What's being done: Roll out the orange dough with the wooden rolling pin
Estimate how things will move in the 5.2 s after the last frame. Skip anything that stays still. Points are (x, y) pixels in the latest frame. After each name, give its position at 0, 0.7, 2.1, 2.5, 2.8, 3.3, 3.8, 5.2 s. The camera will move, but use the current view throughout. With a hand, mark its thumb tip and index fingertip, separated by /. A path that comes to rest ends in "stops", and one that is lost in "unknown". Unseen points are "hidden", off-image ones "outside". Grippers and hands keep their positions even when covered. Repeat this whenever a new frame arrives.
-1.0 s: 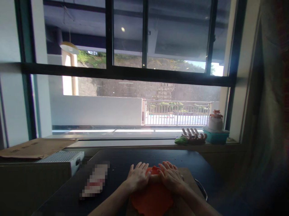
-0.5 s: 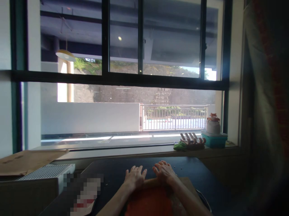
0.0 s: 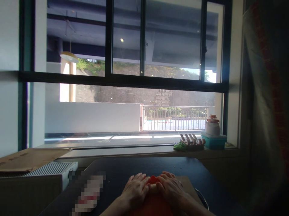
wooden rolling pin: (153, 188) (152, 180) (151, 179) (151, 176) (151, 176) (152, 179) (152, 181) (153, 181)
left hand: (149, 184)/(149, 178) (146, 172)/(145, 179) (147, 169)/(143, 176) (147, 169)/(144, 176) (147, 169)/(144, 175) (147, 173)/(145, 177) (143, 179)/(144, 180) (148, 169)/(144, 170)
right hand: (158, 182)/(157, 183) (157, 166)/(158, 173) (155, 168)/(157, 175) (155, 166)/(157, 173) (153, 168)/(157, 176) (155, 172)/(156, 178) (155, 166)/(157, 167) (155, 168)/(156, 170)

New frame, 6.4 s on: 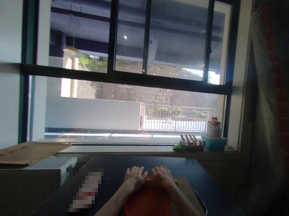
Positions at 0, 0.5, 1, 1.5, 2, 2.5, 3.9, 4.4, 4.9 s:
wooden rolling pin: (151, 182) (150, 180) (151, 184) (150, 180) (150, 186) (151, 180) (151, 186) (149, 180) (149, 190)
left hand: (147, 172)/(144, 169) (146, 170)/(143, 166) (146, 175)/(144, 171) (147, 169)/(144, 167) (146, 179)/(145, 174) (147, 170)/(144, 172) (146, 181)/(144, 175) (145, 168)/(142, 165) (139, 194)/(139, 180)
right hand: (153, 170)/(154, 173) (153, 168)/(154, 171) (153, 174)/(153, 178) (153, 167)/(154, 170) (153, 175)/(153, 180) (154, 168)/(154, 170) (153, 178)/(152, 179) (151, 166)/(152, 166) (150, 186)/(149, 178)

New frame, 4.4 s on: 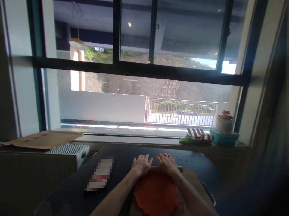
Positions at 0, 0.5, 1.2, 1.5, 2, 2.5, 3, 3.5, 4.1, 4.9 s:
wooden rolling pin: (156, 169) (156, 178) (159, 182) (158, 184) (157, 179) (157, 180) (157, 180) (157, 176) (157, 181) (156, 179)
left hand: (152, 158)/(149, 155) (147, 181)/(146, 169) (156, 163)/(155, 160) (156, 170)/(155, 165) (153, 160)/(152, 157) (153, 161)/(150, 157) (152, 164)/(149, 159) (151, 157)/(149, 155) (151, 164)/(149, 161) (150, 163)/(149, 159)
right hand: (158, 156)/(159, 157) (157, 174)/(156, 167) (163, 160)/(161, 155) (164, 164)/(161, 160) (161, 160)/(160, 156) (160, 163)/(160, 159) (160, 166)/(160, 163) (161, 161)/(160, 159) (160, 166)/(160, 166) (160, 165)/(160, 164)

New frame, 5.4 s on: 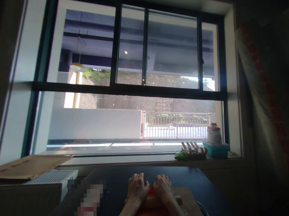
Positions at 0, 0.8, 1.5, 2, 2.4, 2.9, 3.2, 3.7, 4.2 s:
wooden rolling pin: (152, 203) (153, 207) hidden hidden hidden outside outside outside outside
left hand: (146, 182)/(143, 176) (146, 191)/(142, 183) (145, 207)/(146, 191) (144, 192)/(141, 184) (144, 191)/(143, 179) (145, 208)/(141, 193) (145, 206)/(142, 191) (147, 215)/(146, 199) outside/(150, 210)
right hand: (157, 183)/(156, 181) (156, 192)/(155, 185) (154, 206)/(153, 194) (161, 191)/(159, 182) (160, 198)/(159, 186) (162, 214)/(158, 200) (162, 211)/(159, 198) (162, 208)/(160, 196) outside/(161, 211)

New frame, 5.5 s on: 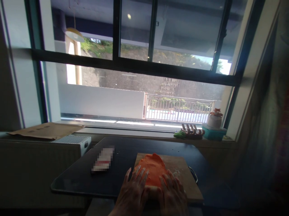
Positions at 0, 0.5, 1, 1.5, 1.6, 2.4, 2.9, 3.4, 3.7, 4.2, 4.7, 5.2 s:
wooden rolling pin: (153, 193) (152, 172) (152, 175) (152, 168) (153, 169) (153, 166) (152, 165) (152, 166) (152, 165) (150, 162) (150, 162) (149, 160)
left hand: (146, 188)/(150, 173) (147, 157)/(145, 150) (147, 162)/(144, 155) (149, 157)/(150, 151) (150, 160)/(150, 153) (146, 153)/(145, 149) (146, 152)/(145, 148) (146, 154)/(145, 150) (146, 154)/(145, 150) (144, 150)/(142, 146) (144, 152)/(145, 148) (146, 149)/(144, 146)
right hand: (160, 188)/(159, 177) (157, 159)/(156, 158) (158, 165)/(158, 160) (157, 155)/(157, 154) (158, 155)/(157, 155) (158, 153)/(157, 154) (158, 152)/(157, 152) (158, 153)/(157, 152) (158, 153)/(157, 152) (156, 151)/(154, 150) (155, 153)/(154, 152) (154, 149)/(153, 150)

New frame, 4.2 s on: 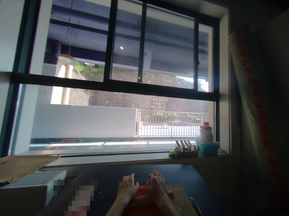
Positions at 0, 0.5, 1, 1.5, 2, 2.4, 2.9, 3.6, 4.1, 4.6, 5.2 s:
wooden rolling pin: (144, 200) (143, 200) (143, 196) (143, 193) (143, 191) (143, 190) (144, 183) (144, 184) (145, 190) (145, 195) (145, 199)
left hand: (135, 182)/(134, 176) (136, 185)/(137, 180) (138, 180)/(136, 175) (140, 183)/(139, 180) (141, 181)/(140, 181) (141, 181)/(140, 187) (141, 177)/(138, 183) (141, 178)/(140, 181) (141, 185)/(142, 185) (144, 184)/(142, 185) (139, 184)/(137, 175)
right hand: (150, 181)/(148, 181) (149, 184)/(148, 182) (148, 179)/(147, 180) (148, 178)/(147, 181) (146, 180)/(146, 183) (146, 180)/(146, 186) (146, 175)/(146, 182) (147, 172)/(148, 178) (148, 183)/(148, 184) (147, 182)/(147, 185) (151, 178)/(148, 179)

